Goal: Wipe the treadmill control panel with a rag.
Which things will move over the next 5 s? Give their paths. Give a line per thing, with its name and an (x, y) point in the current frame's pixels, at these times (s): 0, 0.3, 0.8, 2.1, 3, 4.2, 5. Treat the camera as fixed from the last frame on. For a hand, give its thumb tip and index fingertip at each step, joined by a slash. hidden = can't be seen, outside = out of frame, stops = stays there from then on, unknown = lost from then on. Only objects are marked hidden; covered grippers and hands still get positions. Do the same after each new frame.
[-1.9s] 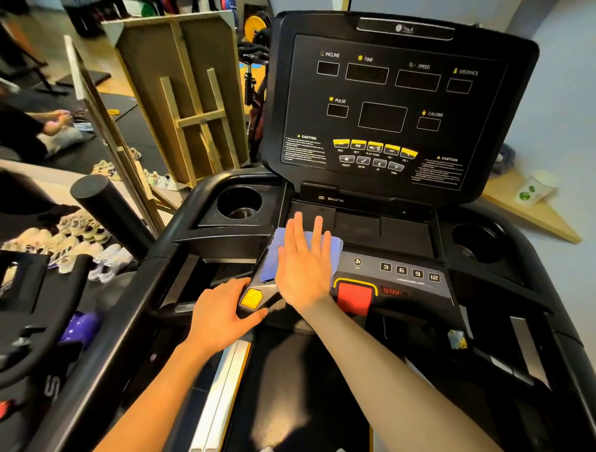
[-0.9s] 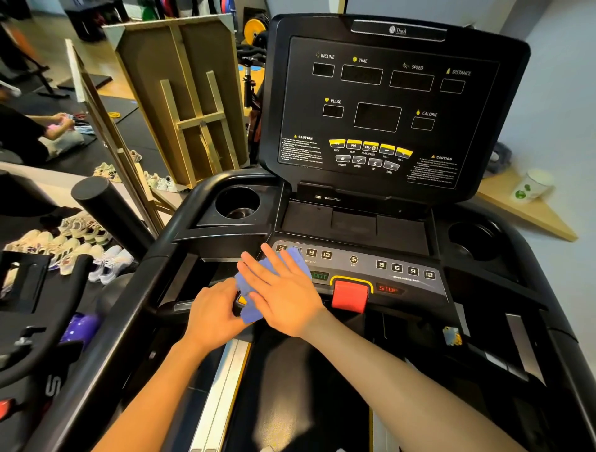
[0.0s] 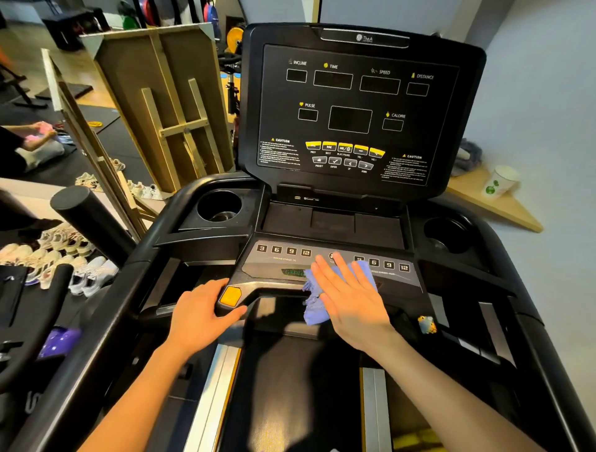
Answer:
blue rag: (338, 290) (376, 299) (406, 311) (305, 253) (248, 286) (382, 303) (401, 285)
right hand: (330, 297)/(319, 268) (364, 301)/(359, 278) (406, 340)/(404, 292) (284, 245)/(296, 221) (233, 299)/(221, 275) (380, 313)/(366, 278) (408, 281)/(419, 253)

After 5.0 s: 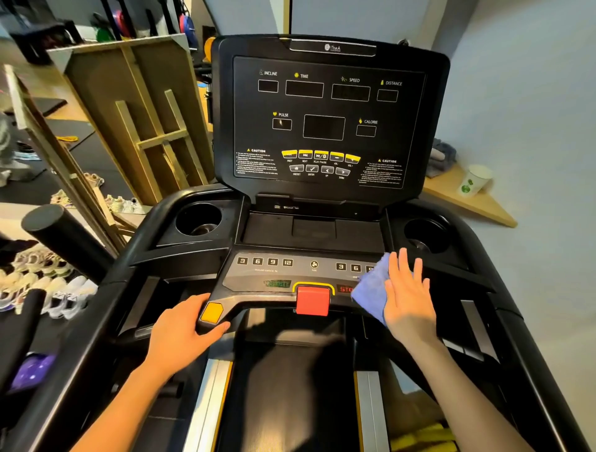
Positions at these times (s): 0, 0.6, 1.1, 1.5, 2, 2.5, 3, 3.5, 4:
blue rag: (384, 288) (328, 264) (269, 264) (235, 286) (227, 308) (270, 307) (346, 306) (376, 316) (386, 318)
left hand: (229, 324)/(215, 297) (229, 321)/(216, 296) (229, 320)/(214, 296) (226, 316)/(216, 310) (214, 315)/(216, 303) (229, 322)/(214, 296) (228, 324)/(212, 289) (235, 308)/(218, 274) (377, 295)/(374, 270)
right hand: (390, 284)/(399, 256) (317, 262)/(319, 238) (254, 264)/(254, 234) (215, 293)/(211, 270) (214, 322)/(201, 303) (268, 314)/(244, 291) (339, 313)/(328, 284) (370, 319)/(363, 289) (379, 316)/(381, 279)

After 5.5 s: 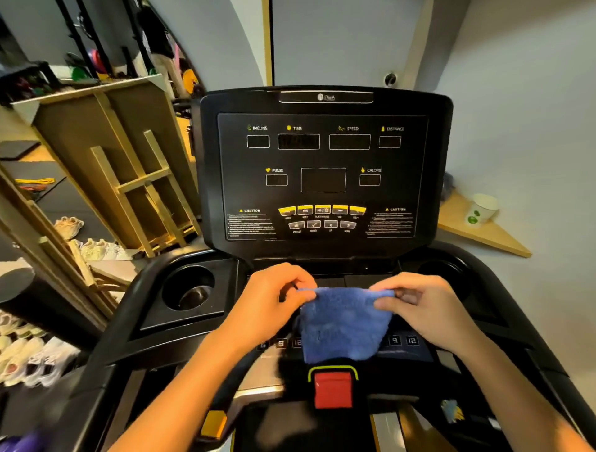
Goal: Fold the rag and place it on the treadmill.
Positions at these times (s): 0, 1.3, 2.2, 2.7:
blue rag: (345, 322) (327, 297) (325, 295) (325, 292)
left hand: (311, 292)/(313, 290) (311, 300)/(290, 290) (311, 314)/(298, 308) (306, 315)/(295, 303)
right hand: (376, 303)/(370, 291) (345, 305)/(354, 291) (344, 313)/(349, 299) (339, 313)/(348, 301)

